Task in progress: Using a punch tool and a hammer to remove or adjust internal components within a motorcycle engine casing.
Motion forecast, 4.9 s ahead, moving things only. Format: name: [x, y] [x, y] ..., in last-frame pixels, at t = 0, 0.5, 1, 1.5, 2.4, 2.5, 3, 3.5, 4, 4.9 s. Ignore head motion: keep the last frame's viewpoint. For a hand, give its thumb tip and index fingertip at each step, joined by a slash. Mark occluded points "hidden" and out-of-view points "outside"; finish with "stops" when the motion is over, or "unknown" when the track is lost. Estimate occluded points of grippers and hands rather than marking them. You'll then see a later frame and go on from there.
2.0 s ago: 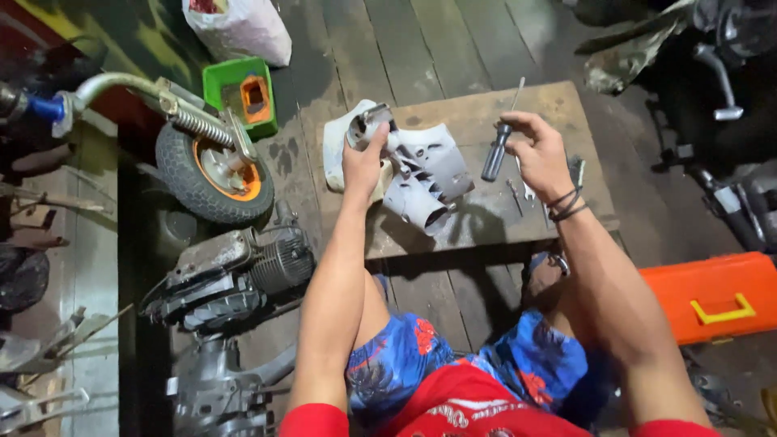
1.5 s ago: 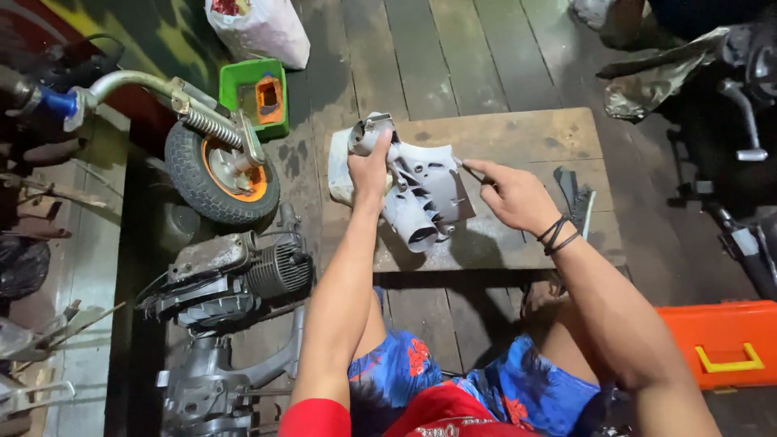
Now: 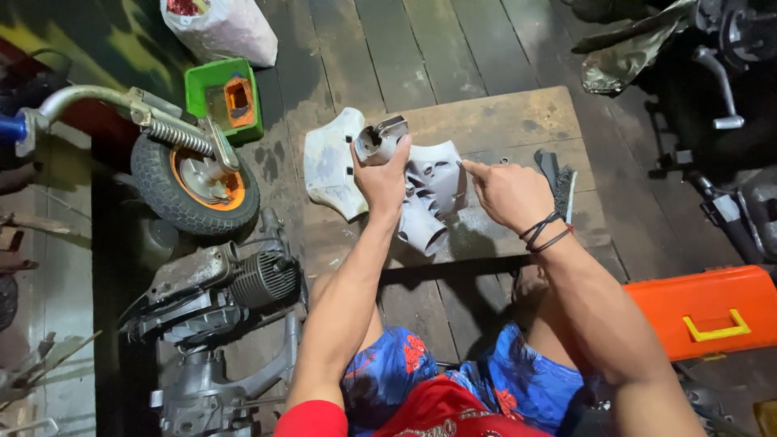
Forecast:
right hand: [480, 178]/[468, 166] [478, 174]/[469, 166] [475, 175]/[463, 160] [474, 175]/[462, 162] [472, 172]/[457, 156] [470, 173]/[456, 157] [469, 176]/[459, 160] [469, 175]/[460, 158] [466, 181]/[453, 154] [475, 177]/[468, 161]

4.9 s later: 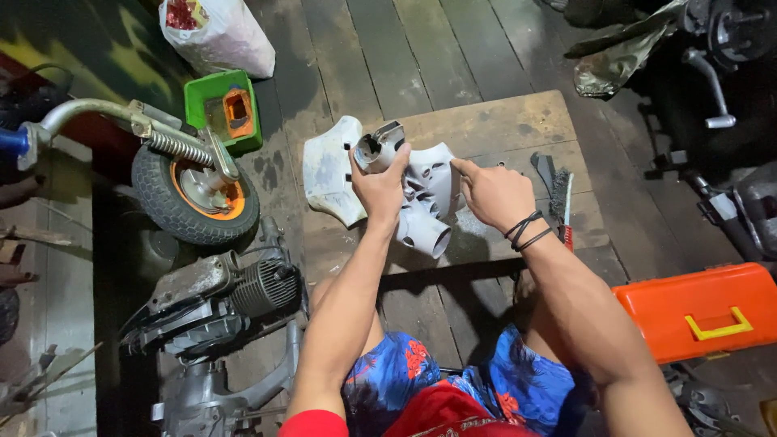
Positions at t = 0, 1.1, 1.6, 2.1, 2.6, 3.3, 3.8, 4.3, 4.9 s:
black-handled screwdriver: hidden hidden hidden [457, 164] [473, 158] [497, 156] [499, 157] [487, 155] [479, 156]
left hand: [413, 143]/[376, 141] [412, 145]/[377, 140] [405, 143]/[372, 142] [399, 144]/[369, 143] [395, 144]/[365, 144] stops
right hand: [471, 179]/[463, 164] [464, 181]/[455, 162] [462, 181]/[451, 163] [465, 172]/[453, 151] [477, 168]/[467, 148] [489, 155]/[488, 152] [486, 157]/[488, 160] [477, 162]/[479, 155] [469, 162]/[473, 159]

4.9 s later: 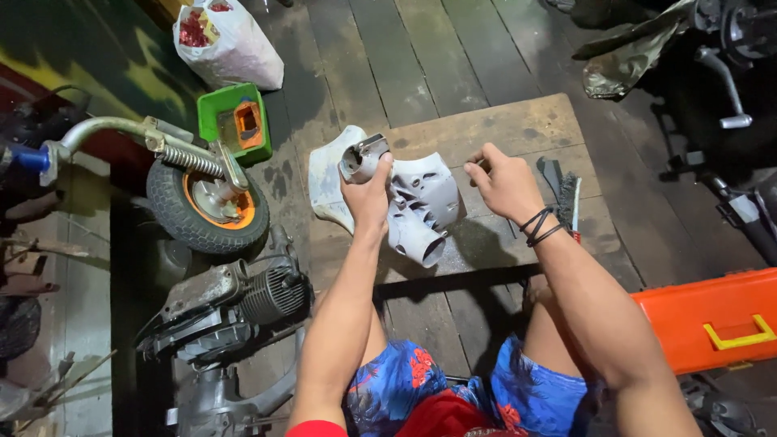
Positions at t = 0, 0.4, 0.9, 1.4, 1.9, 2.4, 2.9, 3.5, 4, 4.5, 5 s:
black-handled screwdriver: [481, 164] [485, 162] [478, 154] [471, 146] [490, 179] [498, 203] [504, 209] [459, 194] [451, 179] [453, 182] [448, 187]
right hand: [471, 170]/[475, 167] [471, 157]/[469, 160] [479, 149]/[467, 139] [487, 143]/[479, 135] [488, 146]/[477, 135] [477, 170]/[472, 158] [487, 181]/[480, 176] [462, 197]/[470, 191] [459, 181]/[461, 178] [452, 182]/[454, 180] [446, 187]/[449, 186]

